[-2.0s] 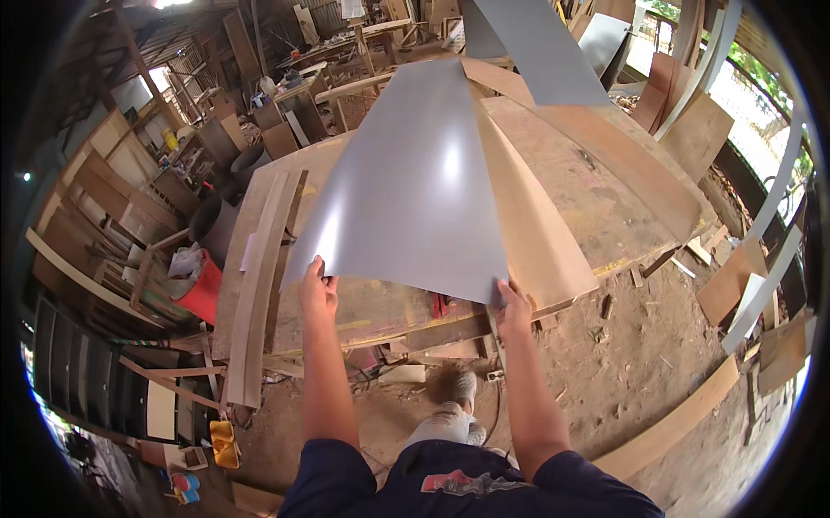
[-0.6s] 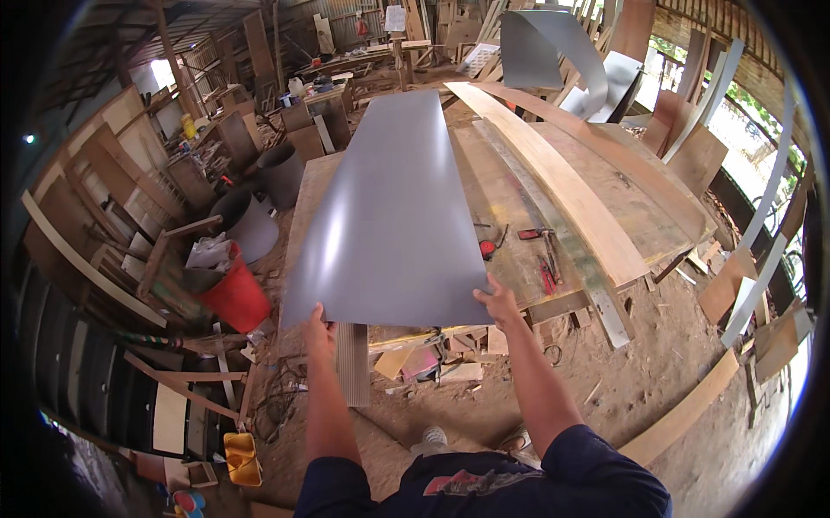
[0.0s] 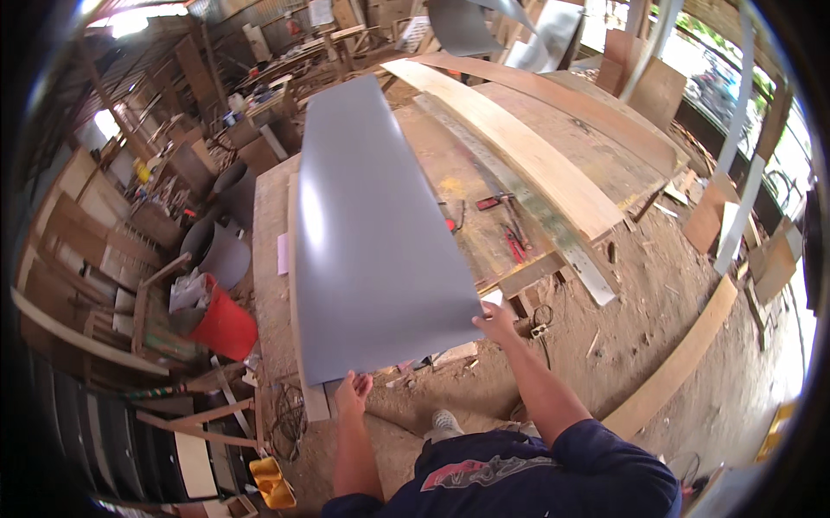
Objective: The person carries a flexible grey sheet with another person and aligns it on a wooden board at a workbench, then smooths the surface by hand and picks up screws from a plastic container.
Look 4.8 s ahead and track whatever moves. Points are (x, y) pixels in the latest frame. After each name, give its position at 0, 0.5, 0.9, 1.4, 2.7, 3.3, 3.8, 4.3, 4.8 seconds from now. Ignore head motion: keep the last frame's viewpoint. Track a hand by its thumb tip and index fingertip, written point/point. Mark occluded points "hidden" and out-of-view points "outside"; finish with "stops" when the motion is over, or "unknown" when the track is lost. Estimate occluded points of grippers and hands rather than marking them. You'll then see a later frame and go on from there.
long grey laminate sheet: (370, 220) (303, 183) stops
left hand: (347, 372)/(354, 373) (491, 340)/(491, 348) (646, 304)/(639, 307) (697, 230)/(692, 231) (675, 120)/(671, 120) (613, 76)/(611, 78) (530, 31)/(526, 33) (546, 33)/(541, 34) (556, 51)/(553, 54)
right hand: (471, 321)/(481, 304) (580, 347)/(577, 337) (670, 305)/(664, 300) (709, 257)/(705, 257) (684, 136)/(681, 137) (620, 74)/(615, 74) (581, 55)/(578, 55) (537, 17)/(533, 14) (494, 19)/(490, 17)

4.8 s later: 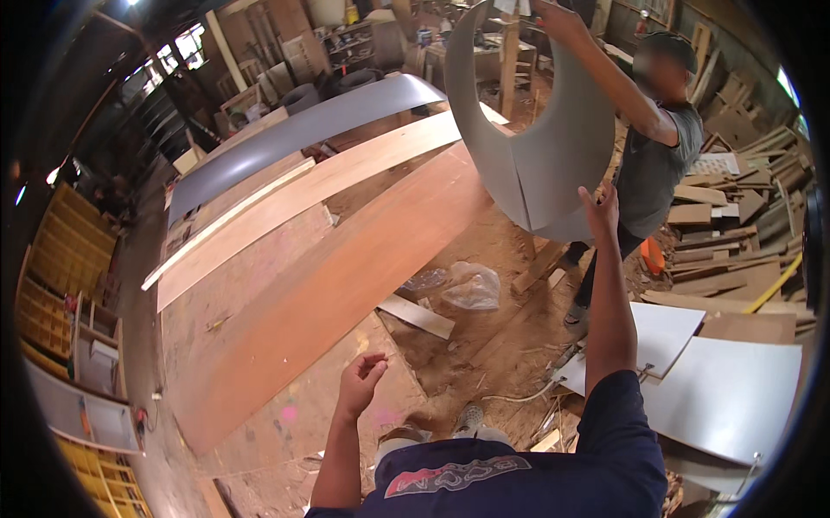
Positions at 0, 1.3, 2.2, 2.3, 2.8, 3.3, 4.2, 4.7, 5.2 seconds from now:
curled grey laminate sheet: (545, 149) (490, 159) (475, 151) (474, 151) (489, 144) stops
left hand: (384, 364)/(383, 356) (450, 319)/(447, 317) (503, 284)/(499, 281) (499, 292)/(494, 289) (474, 311)/(469, 308) (430, 364)/(426, 356) (343, 476)/(341, 475) outside outside
right hand: (582, 189)/(608, 182) (569, 225)/(575, 216) (568, 208)/(577, 198) (568, 209)/(579, 201) (559, 234)/(570, 229) (444, 299)/(446, 285) (312, 365)/(311, 325) (254, 480)/(248, 469) (210, 502)/(206, 494)

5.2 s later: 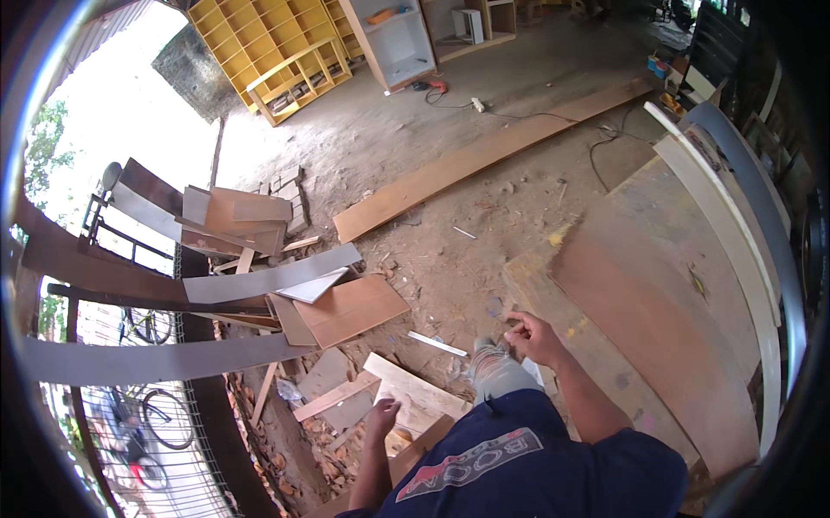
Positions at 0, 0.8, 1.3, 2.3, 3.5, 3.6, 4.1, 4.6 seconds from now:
extension socket with black cable: (607, 131) (607, 131) (607, 131) (607, 131) (607, 131) (607, 131) (621, 207) (611, 190)
left hand: (403, 403)/(396, 401) (375, 280)/(372, 284) (390, 138)/(387, 140) (430, 77)/(431, 84) (478, 88)/(479, 90) (503, 97)/(506, 100) (582, 141)/(584, 149) (591, 146)/(591, 151)
right hand: (510, 338)/(512, 315) (459, 157)/(467, 148) (451, 91)/(461, 88) (458, 63)/(461, 66) (536, 110)/(535, 115) (554, 126)/(553, 129) (615, 210)/(619, 215) (612, 197)/(617, 204)

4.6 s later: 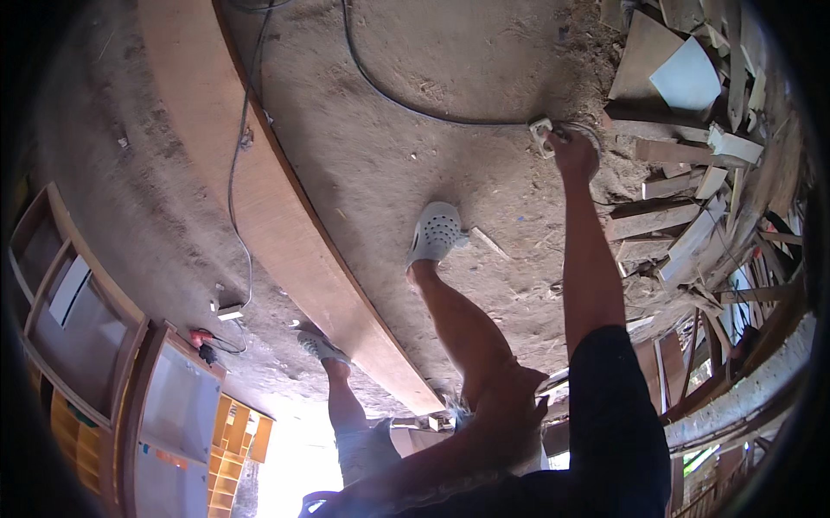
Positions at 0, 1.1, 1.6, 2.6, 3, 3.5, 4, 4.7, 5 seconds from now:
left hand: (544, 402)/(544, 380) (164, 347)/(151, 328) (229, 395)/(226, 379) (243, 410)/(244, 401) (124, 369)/(121, 355) (357, 517)/(361, 501) (360, 502)/(365, 493) (276, 453)/(264, 434) (239, 450)/(240, 443)
right hand: (552, 139)/(571, 133) (430, 393)/(435, 381) (498, 378)/(501, 369) (395, 425)/(413, 400) (377, 492)/(393, 476) outside outside outside (228, 432)/(230, 425)

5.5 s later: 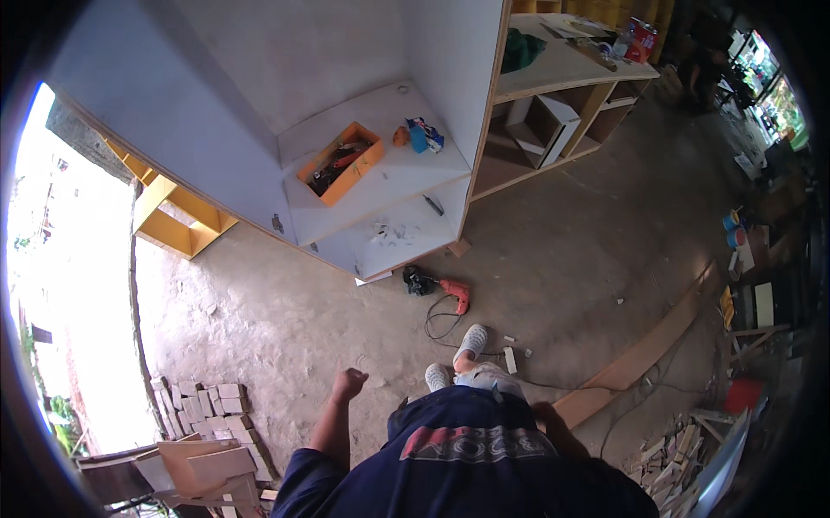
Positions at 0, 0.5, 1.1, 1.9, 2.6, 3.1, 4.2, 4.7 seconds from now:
red-orange utility knife: (342, 161) (342, 161) (342, 161) (342, 161) (342, 161) (342, 161) (350, 141) hidden
left hand: (382, 369)/(374, 368) (386, 399)/(381, 402) (346, 362)/(343, 365) (383, 278)/(383, 271) (384, 205)/(373, 182) (378, 192)/(367, 174) (380, 227)/(381, 218) (317, 182)/(315, 180)
right hand: (536, 411)/(537, 409) (486, 179)/(502, 166) (498, 153)/(511, 151) (516, 410)/(517, 406) (523, 402)/(523, 404) (537, 354)/(539, 357) (356, 165)/(349, 157) (374, 174)/(365, 176)

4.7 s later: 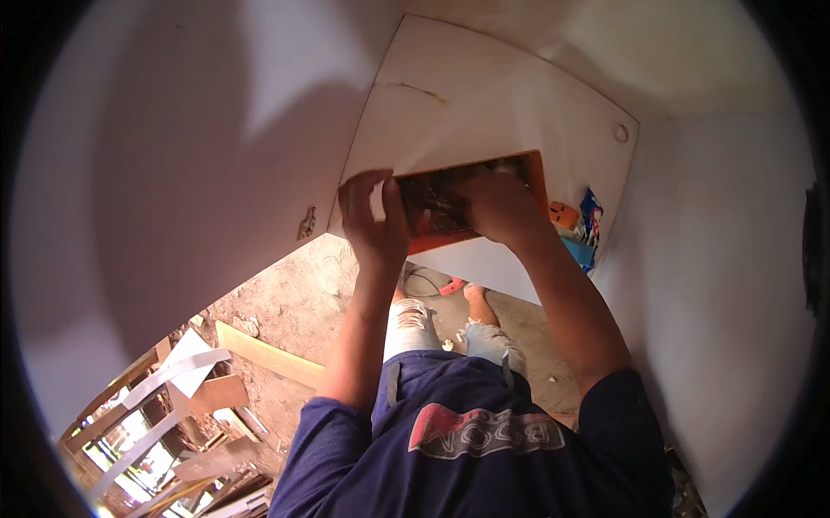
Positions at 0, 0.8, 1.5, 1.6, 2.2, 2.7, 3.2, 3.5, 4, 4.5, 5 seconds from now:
small dark screw: hidden hidden hidden hidden hidden hidden (473, 178) (432, 177) (405, 164) hidden hidden
left hand: (388, 186)/(387, 180) (397, 175)/(398, 166) (386, 181)/(384, 170) (387, 181)/(385, 170) (386, 180)/(383, 169) (387, 179)/(385, 169) (394, 186)/(390, 174) (424, 184)/(432, 165) (366, 164)/(373, 169) (398, 184)/(406, 166) (366, 163)/(370, 157)
right hand: (472, 207)/(459, 191) (464, 227)/(460, 212) (438, 226)/(423, 213) (444, 229)/(428, 218) (487, 212)/(488, 188) (436, 216)/(437, 211) (478, 186)/(478, 180) (449, 185)/(448, 169) (501, 202)/(503, 192) (474, 210)/(478, 180) (485, 213)/(488, 180)

